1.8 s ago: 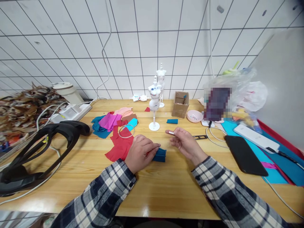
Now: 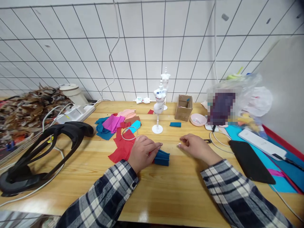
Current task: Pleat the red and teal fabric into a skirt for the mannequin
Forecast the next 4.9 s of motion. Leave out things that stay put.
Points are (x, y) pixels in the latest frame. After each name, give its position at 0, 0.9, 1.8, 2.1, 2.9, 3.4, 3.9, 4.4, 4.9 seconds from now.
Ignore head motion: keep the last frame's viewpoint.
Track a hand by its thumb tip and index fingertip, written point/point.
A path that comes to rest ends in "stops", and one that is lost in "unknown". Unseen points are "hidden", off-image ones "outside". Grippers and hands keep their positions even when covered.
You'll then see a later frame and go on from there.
small white tape backing strip: (179, 145) (188, 102) hidden hidden hidden hidden hidden hidden hidden
left hand: (159, 148)/(162, 146) (157, 148)/(161, 146) (158, 148)/(162, 146) (159, 152)/(165, 149) (160, 149)/(163, 148) (162, 151)/(165, 150) (161, 154)/(162, 151) (162, 157)/(162, 152) (163, 155)/(162, 151)
right hand: (179, 145)/(180, 143) (189, 102)/(187, 102) (185, 110)/(182, 106) (169, 141)/(165, 140) (164, 148)/(160, 147) (166, 147)/(164, 148) (173, 148)/(169, 131) (171, 154)/(164, 134) (170, 151)/(166, 132)

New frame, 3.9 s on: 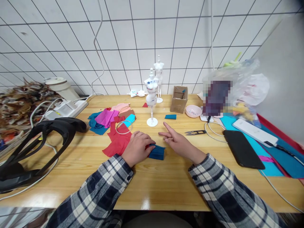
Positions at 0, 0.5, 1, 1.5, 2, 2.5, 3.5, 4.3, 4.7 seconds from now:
right hand: (166, 140)/(162, 123) (165, 146)/(158, 126) (163, 143)/(158, 123) (160, 144)/(158, 136) (160, 143)/(159, 142) (159, 143)/(157, 142) (158, 142)/(155, 142) (158, 143)/(155, 141) (158, 143)/(156, 138)

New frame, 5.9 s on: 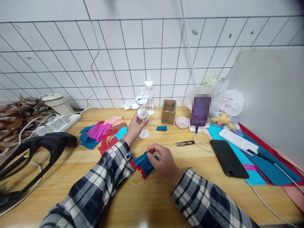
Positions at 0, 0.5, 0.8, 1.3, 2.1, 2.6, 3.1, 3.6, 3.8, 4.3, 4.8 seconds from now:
teal and red pleated fabric skirt: (144, 164) (144, 138) (154, 137) (159, 141) (157, 136) (154, 132) (147, 130) (152, 130) (150, 130) (153, 132) (155, 133)
small white mannequin with blue marks: (142, 110) (138, 111) (145, 119) (147, 119) (149, 119) (145, 116) (145, 117) (146, 118) (142, 116) (144, 119) (145, 121)
left hand: (149, 120)/(145, 113) (138, 113)/(144, 116) (140, 113)/(156, 119) unknown
right hand: (149, 154)/(147, 155) (149, 125)/(146, 120) (155, 121)/(159, 120) (160, 121)/(163, 119) (158, 117)/(159, 115) (156, 118)/(158, 111) (148, 120)/(150, 120) (151, 120)/(158, 121) (151, 120)/(158, 121) (155, 123)/(159, 126) (156, 124)/(160, 127)

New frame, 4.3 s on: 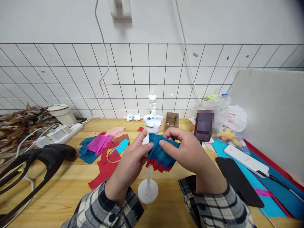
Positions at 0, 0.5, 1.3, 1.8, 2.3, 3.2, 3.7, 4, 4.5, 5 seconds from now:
small white mannequin with blue marks: (152, 139) (153, 141) (154, 143) (155, 142) (156, 144) (154, 145) (151, 143) (151, 143) (154, 144) (155, 146)
left hand: (153, 142)/(157, 132) (158, 145)/(159, 135) (160, 144)/(160, 135) (159, 144)/(161, 134) (155, 142)/(161, 136) (162, 150)/(161, 136) (160, 146)/(159, 134) (163, 152)/(158, 136) (155, 142)/(159, 133) (158, 145)/(157, 132)
right hand: (162, 142)/(166, 145) (163, 143)/(168, 146) (161, 144)/(166, 146) (162, 141)/(167, 147) (160, 142)/(166, 147) (162, 145)/(165, 147) (162, 146)/(166, 148) (161, 145)/(167, 152) (163, 144)/(170, 150) (161, 145)/(163, 148)

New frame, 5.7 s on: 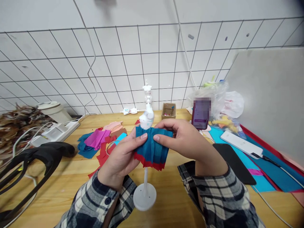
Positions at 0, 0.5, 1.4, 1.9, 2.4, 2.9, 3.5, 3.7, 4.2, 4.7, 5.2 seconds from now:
teal and red pleated fabric skirt: (152, 148) (158, 149) (150, 147) (151, 149) (153, 150) (152, 153) (151, 154) (153, 158) (147, 170) (153, 136) (156, 138)
small white mannequin with blue marks: (146, 134) (151, 137) (142, 139) (145, 138) (147, 140) (147, 141) (148, 141) (147, 143) (149, 148) (155, 129) (153, 133)
left hand: (150, 134)/(154, 123) (154, 137)/(159, 127) (151, 138)/(157, 129) (151, 147)/(155, 130) (153, 149)/(158, 131) (146, 146)/(156, 133) (147, 143)/(155, 133) (145, 143)/(156, 137) (146, 142)/(160, 141) (154, 140)/(146, 129) (150, 136)/(148, 134)
right hand: (155, 137)/(154, 135) (157, 137)/(158, 135) (154, 142)/(151, 131) (153, 137)/(157, 133) (151, 141)/(157, 133) (155, 144)/(162, 135) (155, 140)/(160, 136) (153, 144)/(157, 137) (155, 156)/(146, 134) (154, 129)/(159, 116) (149, 132)/(155, 120)

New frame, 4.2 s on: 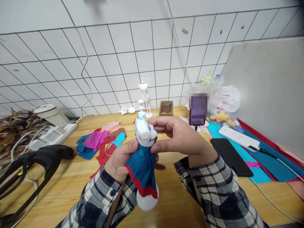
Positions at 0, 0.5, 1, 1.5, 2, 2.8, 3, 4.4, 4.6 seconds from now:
teal and red pleated fabric skirt: (143, 168) (149, 135) (152, 136) (152, 139) (145, 140) (143, 137) (142, 137) (137, 147) (137, 147)
small white mannequin with blue marks: (145, 146) (150, 127) (149, 131) (149, 132) (147, 133) (145, 132) (147, 130) (138, 146) (138, 146)
left hand: (142, 140)/(156, 139) (150, 138)/(141, 128) (145, 134)/(144, 132) (146, 134)/(145, 135) (143, 131)/(141, 129) (124, 127)/(125, 122) (120, 134)/(122, 128) (114, 154)/(115, 153) (114, 156)/(114, 154)
right hand: (148, 154)/(140, 133) (149, 127)/(154, 114) (145, 131)/(150, 118) (146, 127)/(151, 115) (146, 128)/(149, 111) (149, 126)/(149, 109) (150, 125)/(148, 109) (159, 146)/(152, 142) (159, 147)/(152, 142)

